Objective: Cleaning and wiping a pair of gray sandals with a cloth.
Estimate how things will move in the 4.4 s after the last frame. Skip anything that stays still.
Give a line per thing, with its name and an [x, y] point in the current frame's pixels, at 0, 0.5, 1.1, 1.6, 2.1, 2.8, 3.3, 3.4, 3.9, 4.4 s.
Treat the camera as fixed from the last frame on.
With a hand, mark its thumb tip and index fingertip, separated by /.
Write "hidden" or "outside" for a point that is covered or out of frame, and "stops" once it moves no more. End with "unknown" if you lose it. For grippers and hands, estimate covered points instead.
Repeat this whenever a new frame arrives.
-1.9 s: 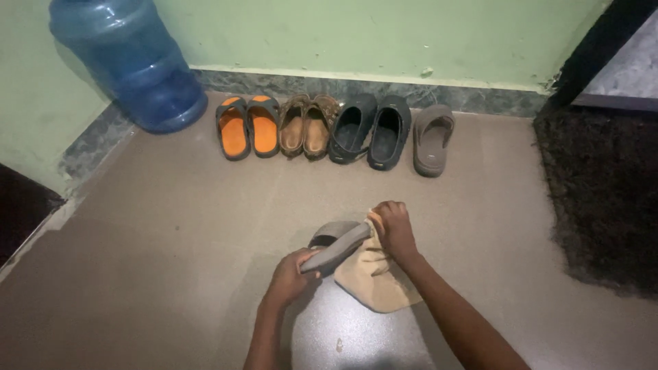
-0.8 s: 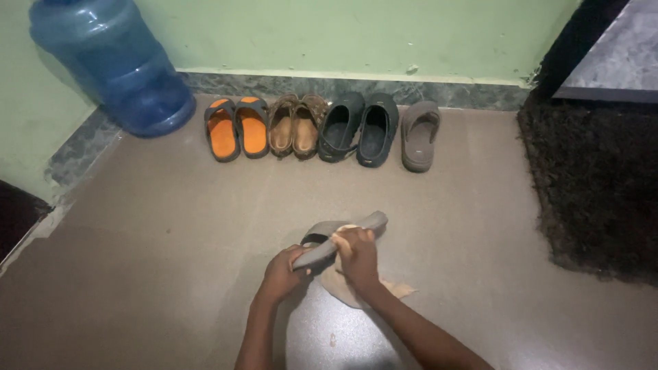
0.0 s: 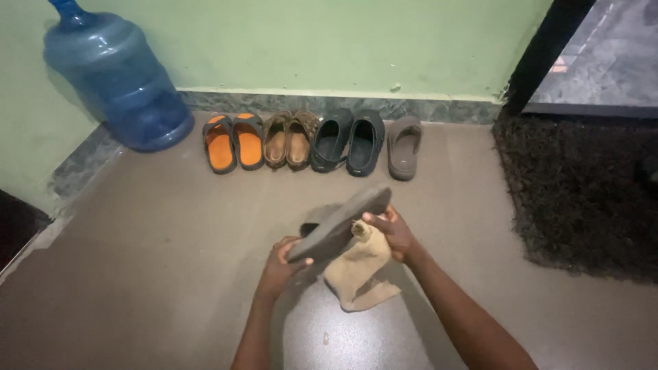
gray sandal: [337, 224] [334, 230] [347, 226] [342, 222] [341, 214] [339, 226] [326, 278] [329, 300] [323, 286] [324, 276]
beige cloth: [360, 269] [360, 271] [373, 257] [365, 269] [368, 271] [365, 261] [381, 284] [376, 286] [385, 274] [375, 244]
left hand: [313, 261]/[305, 242] [346, 241]/[332, 211] [363, 227]/[346, 206] [351, 226]/[340, 203] [344, 215]/[338, 202] [351, 233]/[331, 213] [303, 266]/[310, 246] [301, 264]/[321, 264] [311, 274]/[330, 276] [331, 277]/[299, 269]
right hand: [366, 217]/[371, 204] [349, 231]/[344, 203] [360, 190]/[361, 197] [343, 211]/[348, 202] [338, 227]/[330, 215] [356, 201]/[360, 208] [383, 253]/[381, 257] [374, 273]/[372, 270] [397, 224]/[392, 235] [393, 187]/[391, 188]

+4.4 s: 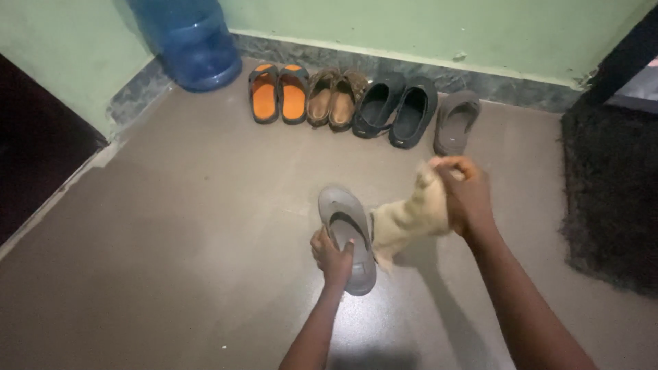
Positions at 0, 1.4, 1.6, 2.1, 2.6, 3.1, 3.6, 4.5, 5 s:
gray sandal: [347, 239] [353, 224] [355, 224] [360, 224] [364, 232] [364, 230] stops
beige cloth: [411, 216] [380, 277] [381, 279] [388, 285] [390, 284] [389, 281] [392, 286] [388, 283] [393, 287]
left hand: [354, 242]/[323, 227] [356, 212]/[357, 205] [357, 210]/[356, 205] [356, 209]/[355, 204] [359, 210]/[353, 202] [359, 210]/[358, 202] [348, 210]/[358, 204] [357, 208]/[357, 200] [358, 209]/[356, 200]
right hand: [445, 158]/[441, 159] [353, 231]/[352, 209] [353, 240]/[354, 215] [373, 262]/[367, 238] [385, 294]/[375, 264] [379, 274]/[368, 251] [376, 255]/[369, 234] [356, 238]/[354, 216] [380, 261]/[367, 235]

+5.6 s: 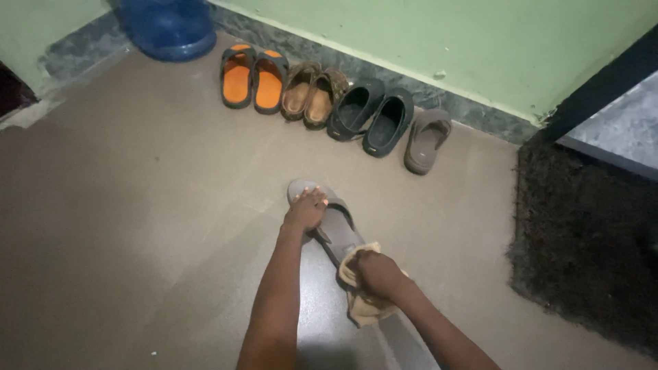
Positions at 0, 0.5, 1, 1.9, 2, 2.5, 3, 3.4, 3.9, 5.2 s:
beige cloth: [365, 290] [362, 280] [357, 277] [355, 287] [358, 290] [359, 272] [341, 275] [346, 278] [355, 285] [340, 288]
left hand: [324, 202]/[324, 194] [327, 207]/[328, 196] [320, 205]/[325, 195] [326, 204]/[324, 194] [327, 208]/[319, 197] [306, 219]/[307, 212] [308, 216]/[307, 206] [312, 222]/[309, 210] stops
right hand: [362, 272]/[353, 261] [358, 259]/[352, 241] [338, 242]/[343, 224] [346, 250]/[338, 236] [356, 258]/[350, 245] [356, 226]/[355, 209] [316, 229]/[313, 212] [332, 229]/[326, 216] [353, 243]/[354, 226] [325, 235]/[324, 218]

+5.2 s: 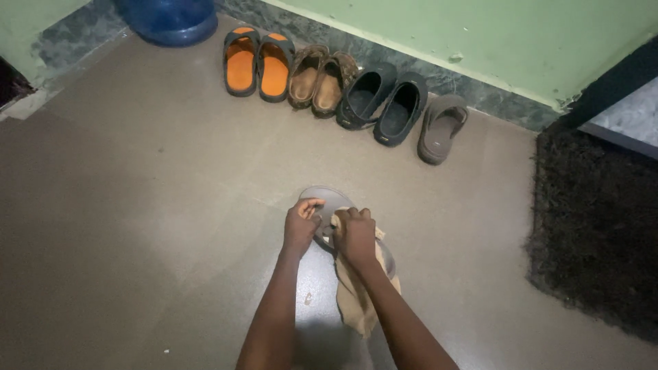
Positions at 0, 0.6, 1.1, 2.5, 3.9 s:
gray sandal: [341, 226] [337, 225] [340, 231] [343, 229] [351, 204]
beige cloth: [355, 285] [355, 288] [361, 290] [361, 285] [383, 273]
left hand: [319, 219]/[322, 201] [320, 217]/[324, 203] [321, 219]/[326, 205] [325, 233]/[330, 216] [346, 211]/[322, 189]
right hand: [338, 230]/[337, 212] [335, 236]/[333, 221] [357, 247]/[354, 234] [348, 225]/[345, 213] [392, 212]/[395, 203]

